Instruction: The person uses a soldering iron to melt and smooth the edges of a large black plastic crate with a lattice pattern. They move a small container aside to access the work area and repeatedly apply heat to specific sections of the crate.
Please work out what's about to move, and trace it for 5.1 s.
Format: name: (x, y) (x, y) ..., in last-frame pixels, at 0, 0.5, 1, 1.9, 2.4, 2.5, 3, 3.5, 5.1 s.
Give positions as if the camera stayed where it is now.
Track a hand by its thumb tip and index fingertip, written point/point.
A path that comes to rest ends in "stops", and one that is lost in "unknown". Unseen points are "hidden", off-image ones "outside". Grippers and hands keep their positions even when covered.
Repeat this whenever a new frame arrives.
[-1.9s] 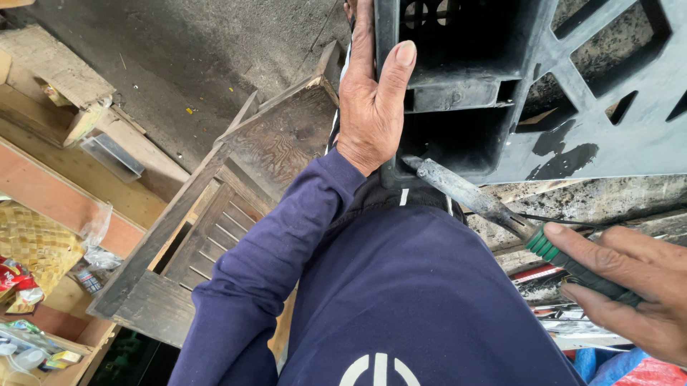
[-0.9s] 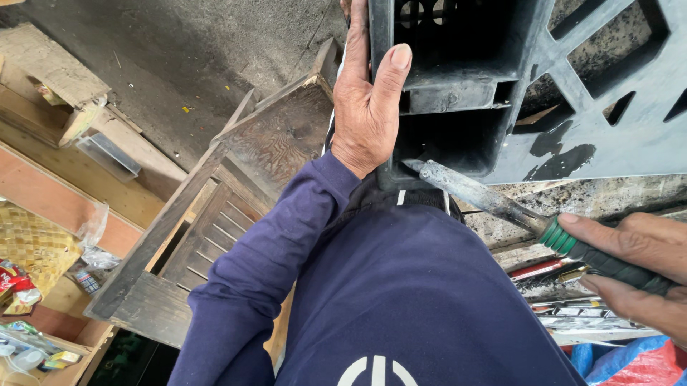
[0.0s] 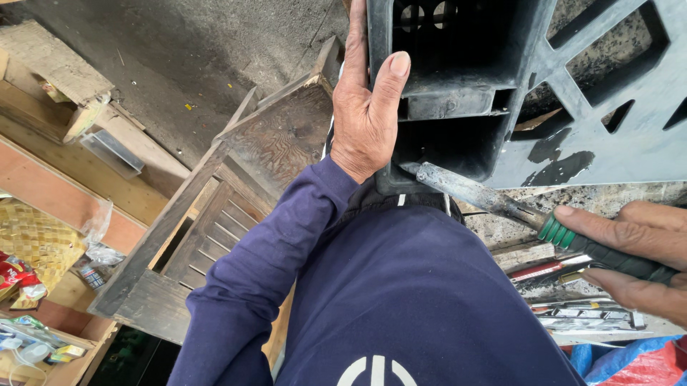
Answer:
soldering iron with green and black handle and cord: (543, 226) (565, 222) (554, 227) (552, 232) (553, 252) (551, 245) (537, 252) (563, 283) hidden
left hand: (400, 64)/(360, 7) (370, 76)/(361, 24) (383, 140)/(384, 140) (361, 149)/(377, 139) (381, 168)/(378, 127) (378, 168)/(401, 141) (398, 133)/(390, 130) (399, 143)/(442, 133) (401, 320)/(429, 320)
right hand: (584, 281)/(562, 211) (597, 277)/(583, 211) (598, 289)/(572, 218) (576, 285)/(570, 221) (569, 303)/(571, 238) (564, 301)/(573, 235) (536, 320)/(555, 260) (555, 353)/(513, 325) unknown

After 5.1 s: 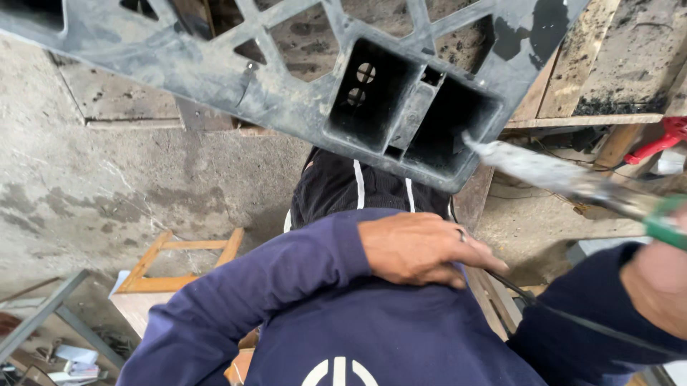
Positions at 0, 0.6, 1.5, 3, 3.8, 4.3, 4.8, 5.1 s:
soldering iron with green and black handle and cord: hidden (571, 200) (501, 190) (523, 166) (511, 165) (505, 158) (475, 151) (425, 179)
left hand: (460, 291)/(501, 272) (537, 263)/(526, 213) (410, 101)/(401, 93) (456, 67)/(447, 48) (454, 68)/(446, 49) (453, 67)/(442, 50) stops

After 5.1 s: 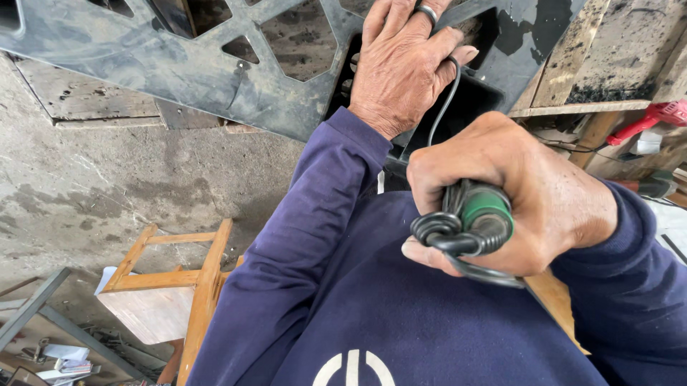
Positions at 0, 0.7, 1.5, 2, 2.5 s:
soldering iron with green and black handle and cord: (464, 200) (545, 170) (547, 179) stops
right hand: (437, 251)/(464, 224) (653, 186)/(637, 168) (649, 200)/(636, 180) (626, 191)/(610, 180) (528, 186)/(551, 179)

